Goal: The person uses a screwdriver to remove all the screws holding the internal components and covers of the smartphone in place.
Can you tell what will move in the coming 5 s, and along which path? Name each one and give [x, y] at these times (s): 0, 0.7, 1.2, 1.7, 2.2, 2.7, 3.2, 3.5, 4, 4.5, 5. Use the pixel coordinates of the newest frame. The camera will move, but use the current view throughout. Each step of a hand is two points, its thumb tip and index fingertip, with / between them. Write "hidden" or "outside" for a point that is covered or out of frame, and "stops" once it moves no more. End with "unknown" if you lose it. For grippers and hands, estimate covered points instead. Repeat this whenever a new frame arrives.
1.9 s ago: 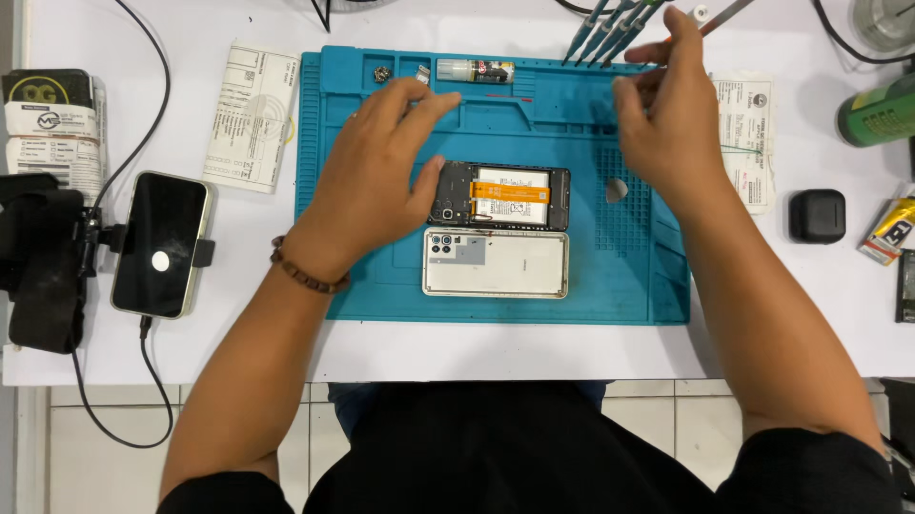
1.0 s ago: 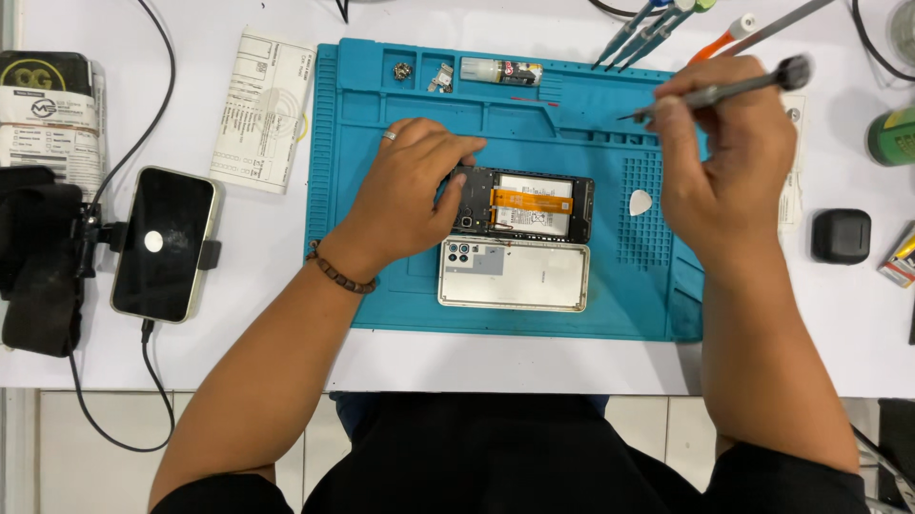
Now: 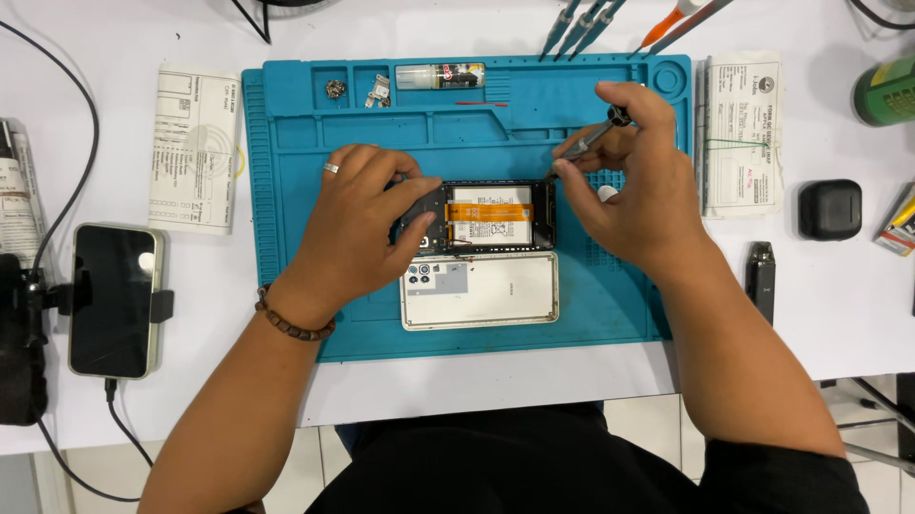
gray precision screwdriver with black cap: [588, 141] [592, 143] [573, 160] [580, 162] [572, 171] [574, 165] [572, 176] [600, 170] [582, 171] hidden hidden
black vape pen: [762, 280] [762, 280] [762, 280] [762, 280] [762, 280] [762, 280] [762, 280] [762, 280] [762, 280] [762, 280] [788, 295]
left hand: [431, 215]/[438, 184] [432, 214]/[437, 184] [430, 214]/[437, 185] [432, 216]/[438, 185] [432, 216]/[438, 185] [431, 214]/[438, 183] [496, 220]/[509, 175] [536, 232]/[587, 180] [563, 213]/[613, 183] [552, 209]/[606, 179] [549, 216]/[597, 183]
right hand: [562, 169]/[599, 95] [559, 170]/[600, 103] [538, 184]/[579, 130] [554, 170]/[589, 150] [547, 201]/[580, 156] [553, 174]/[582, 156] [547, 176]/[557, 144] [565, 175]/[606, 102] [549, 187]/[613, 96] [553, 218]/[592, 121] [774, 311]/[802, 297]

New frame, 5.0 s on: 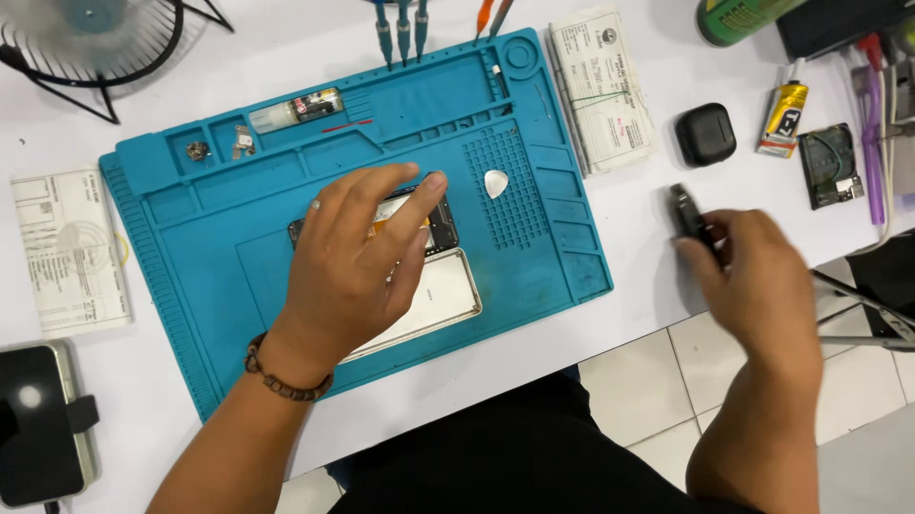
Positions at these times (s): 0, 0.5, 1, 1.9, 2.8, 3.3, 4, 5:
gray precision screwdriver with black cap: hidden hidden hidden [408, 200] [451, 162] stops
black vape pen: [693, 226] [834, 103] [796, 103] [751, 101] stops
left hand: [418, 223]/[437, 183] [413, 222]/[426, 184] [411, 225]/[428, 188] [398, 232]/[427, 193] [397, 262]/[381, 196] stops
right hand: [685, 244]/[708, 224] [825, 117]/[847, 107] [781, 105]/[814, 96] [425, 214]/[415, 152] [432, 181]/[443, 150] [425, 172]/[452, 141] [432, 176]/[438, 133] [443, 175]/[448, 133]

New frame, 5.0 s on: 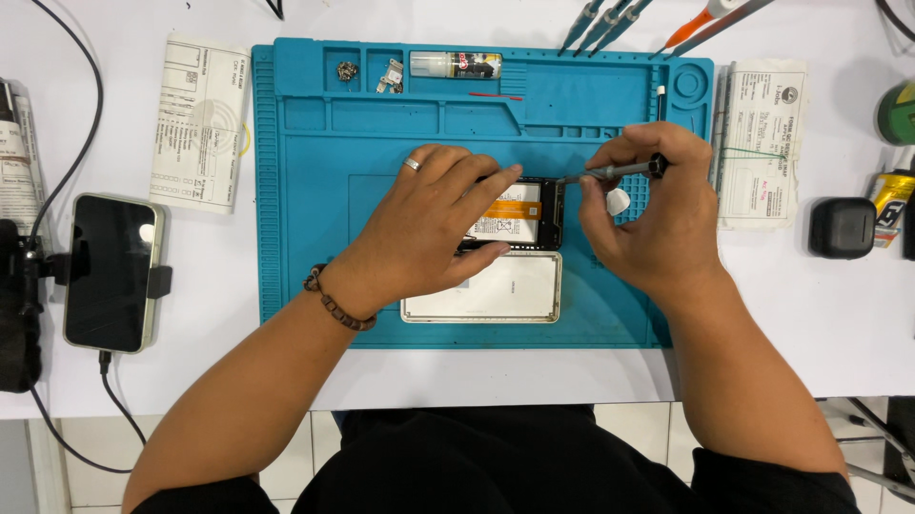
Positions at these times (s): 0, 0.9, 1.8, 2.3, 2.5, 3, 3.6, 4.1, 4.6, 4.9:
gray precision screwdriver with black cap: [616, 171] [644, 175] [636, 173] [631, 172] [631, 173] [644, 162] [632, 158] stops
left hand: [506, 246]/[516, 173] [525, 186]/[505, 203] [496, 131]/[494, 134] [504, 125]/[498, 133] [503, 125]/[499, 130] [494, 223]/[493, 169] [472, 260]/[480, 177] [444, 237]/[448, 232] [450, 230]/[441, 238] [450, 245]/[443, 228]
right hand: [593, 177]/[633, 140] [610, 177]/[671, 139] [606, 172]/[654, 136] [602, 172]/[648, 137] [602, 171]/[646, 134] [621, 164]/[673, 119] [612, 162]/[656, 117] stops

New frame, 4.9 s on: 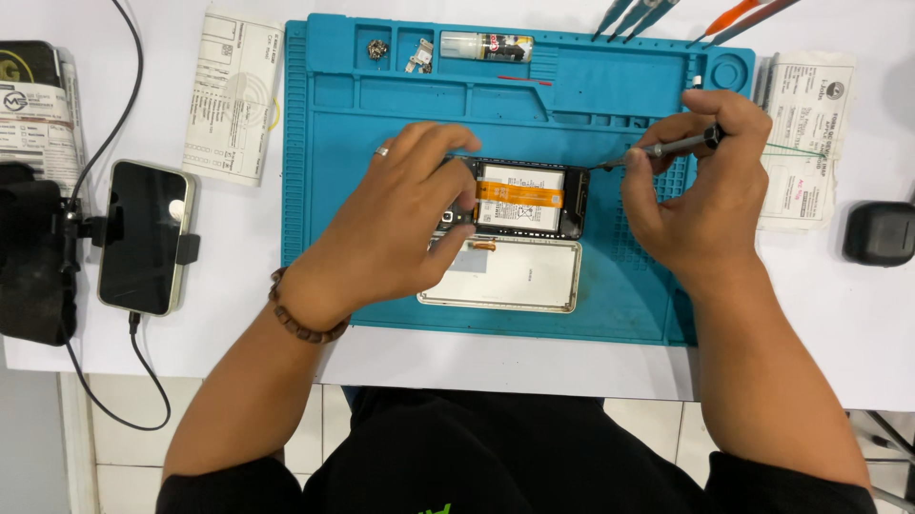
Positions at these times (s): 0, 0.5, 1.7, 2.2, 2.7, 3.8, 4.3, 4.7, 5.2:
gray precision screwdriver with black cap: [661, 150] [667, 149] [676, 113] [643, 118] [661, 120] [663, 150] [658, 150] [659, 149] [643, 157]
white phone back cover: [500, 273] [500, 276] [497, 111] stops
small orange flex cable: [482, 246] [482, 253] [474, 83] hidden hidden hidden [482, 83] stops
left hand: [470, 228]/[464, 210] [451, 315]/[468, 245] [450, 154]/[461, 74] [497, 138]/[504, 94] [532, 115]/[526, 116] [522, 162]/[538, 99] [494, 236]/[506, 172] stops
right hand: [641, 149]/[691, 103] [647, 149]/[701, 103] [665, 108]/[725, 100] [631, 117]/[683, 104] [647, 118]/[703, 106] [644, 146]/[694, 113] [642, 148]/[685, 113] [642, 143]/[684, 111] [609, 153]/[656, 132]

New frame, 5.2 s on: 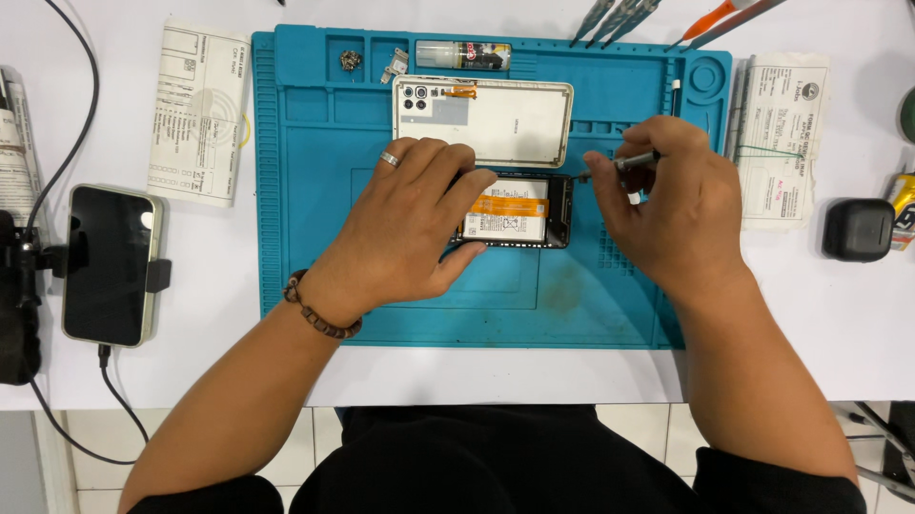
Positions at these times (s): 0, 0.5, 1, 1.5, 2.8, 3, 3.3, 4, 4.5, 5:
left hand: [482, 250]/[485, 182] [486, 253]/[490, 179] [483, 249]/[494, 192] stops
right hand: [592, 160]/[639, 139] [598, 177]/[625, 146] [578, 163]/[637, 149] [590, 186]/[627, 148] [602, 180]/[627, 160] [586, 179]/[637, 145] [601, 169]/[638, 149] [599, 169]/[625, 168] [589, 169]/[650, 151] [606, 183]/[635, 156]

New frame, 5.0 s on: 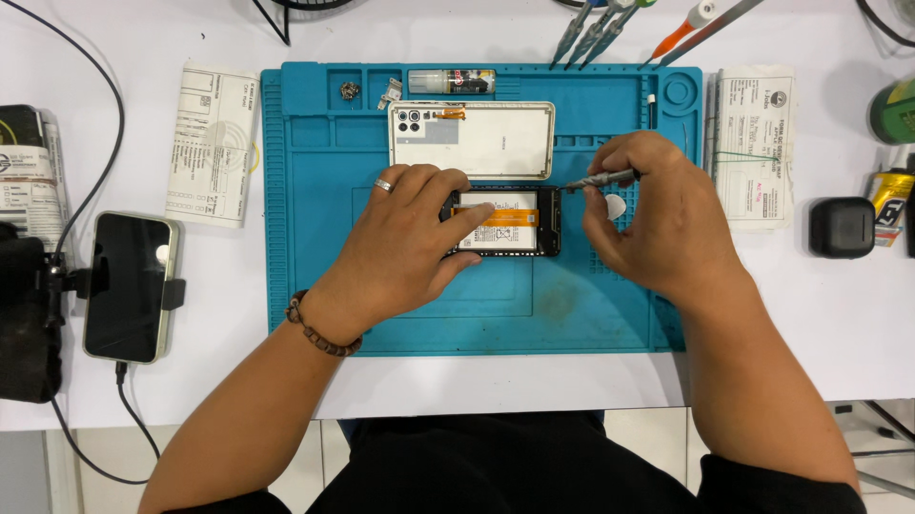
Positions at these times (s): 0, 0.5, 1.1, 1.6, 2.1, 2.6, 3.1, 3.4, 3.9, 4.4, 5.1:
gray precision screwdriver with black cap: [606, 178] [603, 179] [606, 177] [609, 177] [622, 183] [622, 182] [611, 186] [610, 184] [603, 192] [596, 207] [595, 211]
left hand: [476, 257]/[489, 209] [476, 257]/[486, 212] [477, 258]/[487, 212] [480, 257]/[487, 213] [538, 218]/[536, 192] [504, 165]/[504, 164] [494, 240]/[496, 204] [479, 256]/[485, 211] [480, 252]/[481, 211] [484, 258]/[482, 209] [482, 262]/[482, 209]
right hand: [589, 192]/[612, 165] [589, 187]/[610, 163] [581, 191]/[610, 160] [594, 182]/[613, 160] [602, 178]/[644, 172] [606, 178]/[631, 167] [599, 183]/[618, 167] [599, 186]/[618, 164] [585, 188]/[614, 175] [587, 213]/[605, 200] [584, 212]/[602, 202]

